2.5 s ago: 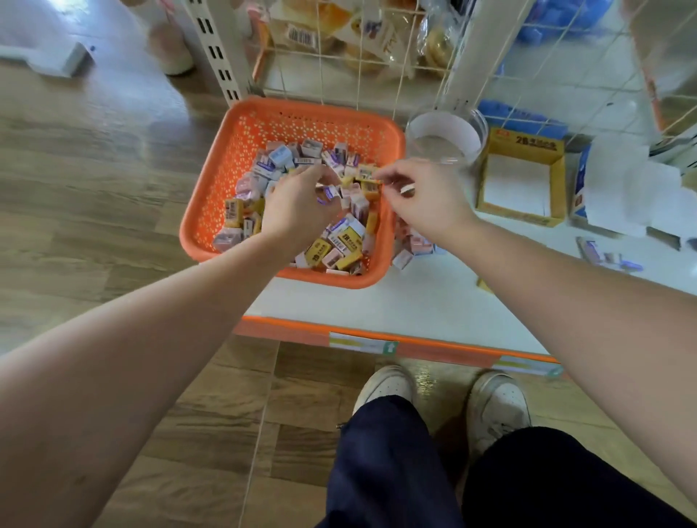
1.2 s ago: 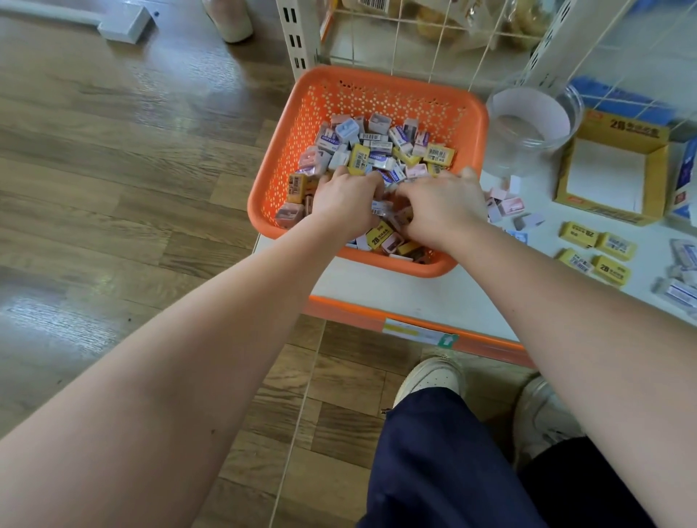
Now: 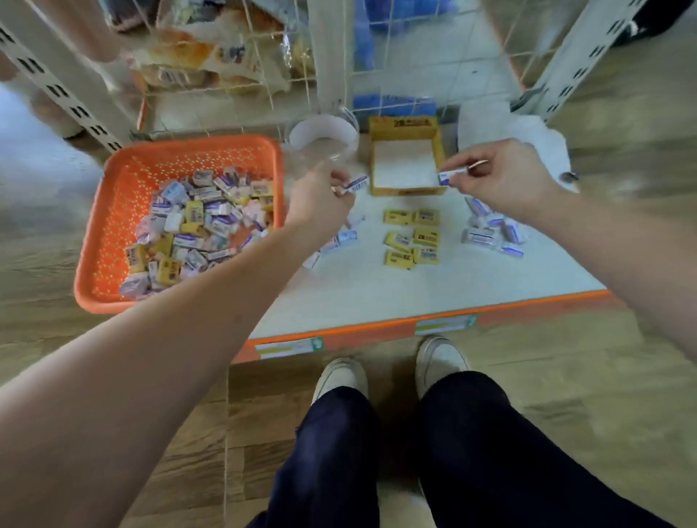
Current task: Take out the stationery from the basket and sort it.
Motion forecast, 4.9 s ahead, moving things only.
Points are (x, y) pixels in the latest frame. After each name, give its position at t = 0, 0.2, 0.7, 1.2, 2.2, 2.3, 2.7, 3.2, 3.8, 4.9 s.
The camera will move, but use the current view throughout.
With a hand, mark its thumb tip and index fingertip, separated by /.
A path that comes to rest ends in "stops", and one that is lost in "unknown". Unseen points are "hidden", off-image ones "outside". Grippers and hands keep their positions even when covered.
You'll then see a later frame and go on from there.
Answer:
white and purple eraser: (355, 183) (411, 202) (465, 200) (472, 205) hidden hidden hidden hidden hidden hidden
white and purple eraser: (451, 175) (487, 198) (507, 209) (515, 208) hidden hidden hidden hidden hidden hidden
light blue pencil sharpener: hidden hidden hidden hidden hidden hidden hidden (190, 255) (170, 234) (184, 192)
left hand: (345, 190)/(345, 177) (405, 207)/(408, 192) (463, 200)/(454, 192) (450, 200)/(448, 180) (173, 276)/(171, 246) (168, 280)/(170, 254) (171, 268)/(173, 244) (193, 259)/(201, 237) (174, 241)/(175, 225) (189, 194)/(185, 172)
right hand: (454, 179)/(439, 167) (493, 201)/(485, 189) (514, 214)/(513, 207) (522, 203)/(520, 188) (221, 252)/(224, 235) (214, 255)/(213, 238) (206, 247)/(203, 230) (225, 247)/(229, 245) (219, 267)/(196, 259) (228, 226)/(238, 207)

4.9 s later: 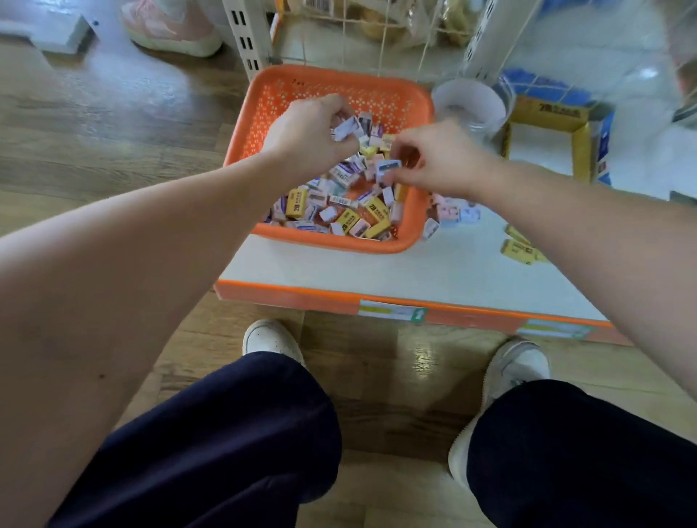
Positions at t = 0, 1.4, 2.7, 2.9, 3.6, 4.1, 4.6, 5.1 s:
light blue pencil sharpener: (388, 169) (468, 190) hidden hidden hidden hidden hidden hidden
light blue pencil sharpener: hidden hidden (324, 205) (314, 159) (347, 131) (427, 124) (461, 186) (461, 186)
light blue pencil sharpener: hidden hidden hidden hidden (354, 187) (488, 160) (465, 198) (465, 198)
left hand: (354, 132)/(350, 109) (431, 140)/(440, 129) (335, 205)/(327, 199) (319, 163)/(313, 162) (340, 133)/(343, 121) (410, 128)/(416, 117) (458, 177)/(461, 166) (413, 130)/(414, 111)
right hand: (383, 174)/(392, 158) (482, 148)/(476, 141) (348, 203)/(348, 196) (348, 198)/(344, 191) (344, 194)/(344, 181) (475, 165)/(477, 146) (487, 179)/(486, 157) (480, 163)/(470, 152)

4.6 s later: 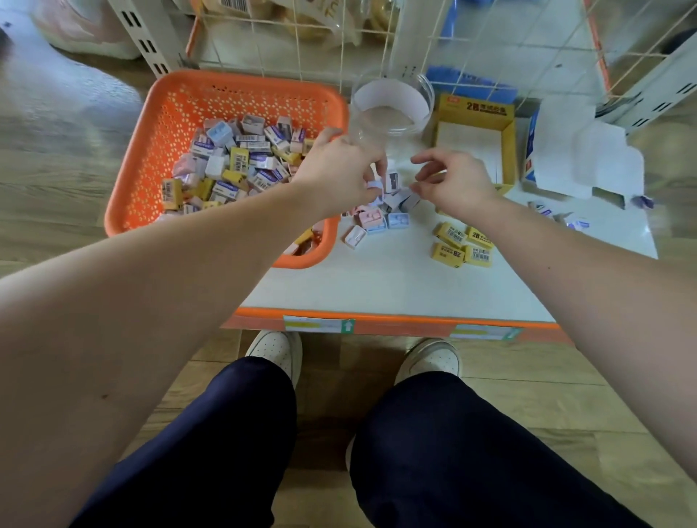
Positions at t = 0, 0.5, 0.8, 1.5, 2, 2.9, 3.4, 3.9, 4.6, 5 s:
light blue pencil sharpener: hidden hidden hidden hidden hidden (314, 125) (318, 127) (324, 122) (413, 182) (392, 191)
pink pencil sharpener: hidden hidden hidden (292, 168) (292, 168) hidden hidden (283, 159) (379, 166) (377, 165)
left hand: (379, 182)/(381, 171) (326, 135)/(327, 114) (300, 166)/(304, 151) (263, 189)/(265, 162) (263, 186)/(265, 171) (282, 190)/(304, 174) (267, 178)/(299, 152) (287, 166)/(291, 149) (376, 172)/(389, 155) (381, 168)/(396, 151)
right hand: (412, 183)/(410, 160) (401, 167)/(392, 155) (347, 141)/(338, 133) (309, 200)/(299, 190) (309, 196)/(306, 188) (319, 133)/(316, 109) (319, 133)/(318, 108) (324, 128)/(324, 105) (415, 191)/(411, 177) (413, 191)/(406, 174)

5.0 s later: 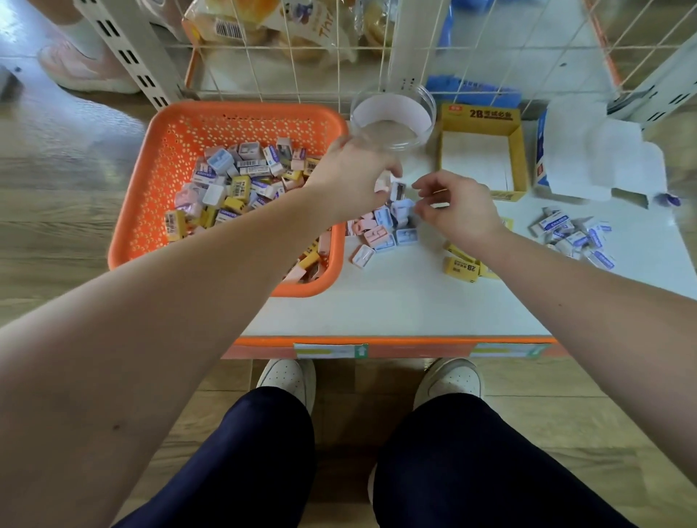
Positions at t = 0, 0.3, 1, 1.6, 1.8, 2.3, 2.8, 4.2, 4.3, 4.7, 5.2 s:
pink pencil sharpener: (382, 182) (374, 200) stops
white and purple eraser: hidden hidden hidden hidden hidden hidden hidden (301, 137) (339, 135) (498, 181) (562, 240)
white and purple eraser: hidden hidden hidden hidden hidden hidden hidden (394, 143) (434, 153) (573, 190) (650, 250)
left hand: (386, 185)/(400, 167) (343, 149)/(354, 132) (277, 209)/(282, 197) (294, 239)/(291, 215) (291, 232)/(286, 212) (290, 221)/(281, 216) (251, 179)/(261, 166) (306, 146)/(303, 127) (345, 142)/(343, 123) (485, 192)/(498, 173) (549, 246)/(554, 234)
right hand: (421, 206)/(413, 189) (420, 187)/(412, 175) (299, 195)/(291, 186) (312, 238)/(301, 223) (306, 216)/(294, 197) (315, 212)/(305, 204) (310, 176)/(284, 179) (410, 155)/(399, 131) (444, 166)/(433, 146) (563, 196)/(561, 181) (637, 249)/(628, 232)

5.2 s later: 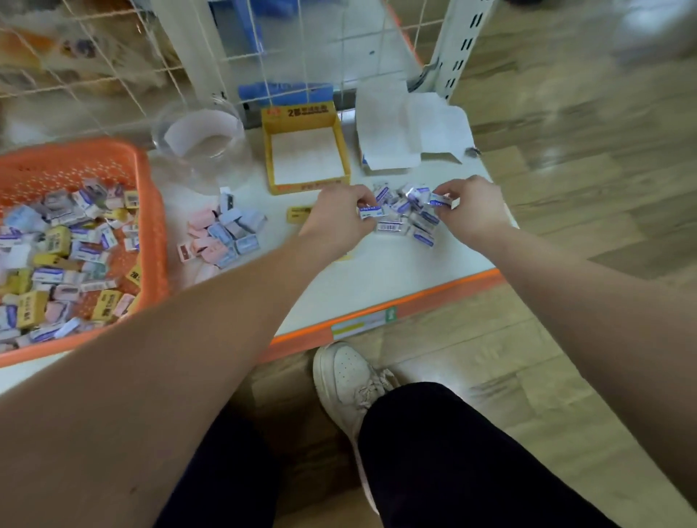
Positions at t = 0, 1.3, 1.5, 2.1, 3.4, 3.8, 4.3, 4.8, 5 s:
white and purple eraser: (372, 211) (338, 196) hidden hidden hidden hidden hidden hidden hidden
white and purple eraser: (442, 200) (380, 197) hidden hidden hidden hidden hidden hidden hidden
yellow 2B eraser: (141, 277) (141, 277) (141, 277) (141, 277) (109, 264) (56, 165) (260, 189) (309, 219) (306, 219)
yellow 2B eraser: hidden hidden hidden hidden (111, 238) (210, 171) (333, 190) (328, 210) (325, 209)
left hand: (369, 219)/(373, 207) (145, 160)/(151, 136) (91, 170)/(91, 150) (132, 281)/(138, 252) (90, 266)/(103, 261) (54, 178)/(52, 177) (250, 192)/(245, 189) (294, 226)/(297, 217) (284, 216)/(288, 200)
right hand: (443, 201)/(436, 188) (247, 177)/(237, 166) (180, 178)/(172, 166) (108, 255)/(102, 242) (125, 229)/(117, 220) (229, 182)/(222, 156) (346, 202)/(338, 178) (338, 216)/(337, 193) (337, 207)/(342, 188)

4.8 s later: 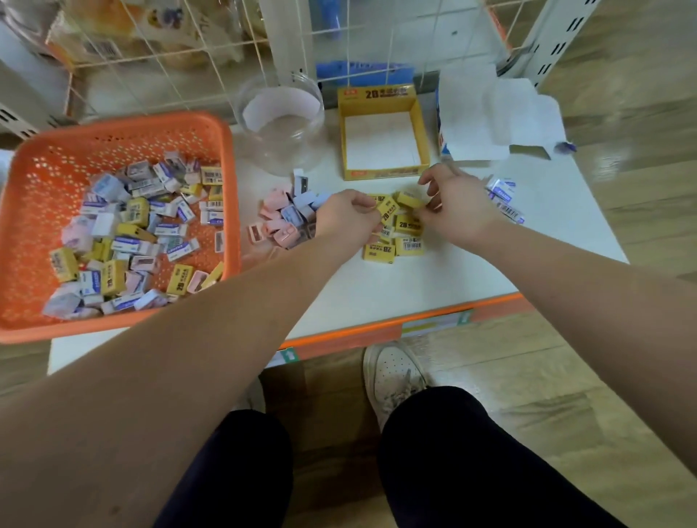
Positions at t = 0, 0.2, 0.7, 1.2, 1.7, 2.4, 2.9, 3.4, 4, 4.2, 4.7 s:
white and purple eraser: hidden hidden hidden hidden hidden (173, 233) (156, 187) (307, 137) (470, 214) (478, 210) hidden
white and purple eraser: hidden hidden hidden hidden hidden hidden (190, 184) (374, 158) (506, 187) (493, 186) hidden
left hand: (371, 215)/(374, 205) (364, 204)/(369, 187) (275, 162)/(285, 139) (145, 194)/(149, 182) (173, 234)/(175, 211) (161, 236)/(168, 218) (154, 191)/(146, 175) (302, 151)/(298, 132) (467, 216)/(461, 205) (471, 215)/(466, 196) (371, 172)/(371, 147)
right hand: (418, 207)/(418, 183) (419, 198)/(425, 178) (352, 175)/(349, 166) (206, 154)/(202, 150) (183, 216)/(175, 204) (195, 236)/(192, 234) (197, 188)/(193, 170) (381, 167)/(384, 147) (520, 191)/(518, 177) (512, 186)/(511, 170) (433, 167)/(429, 151)

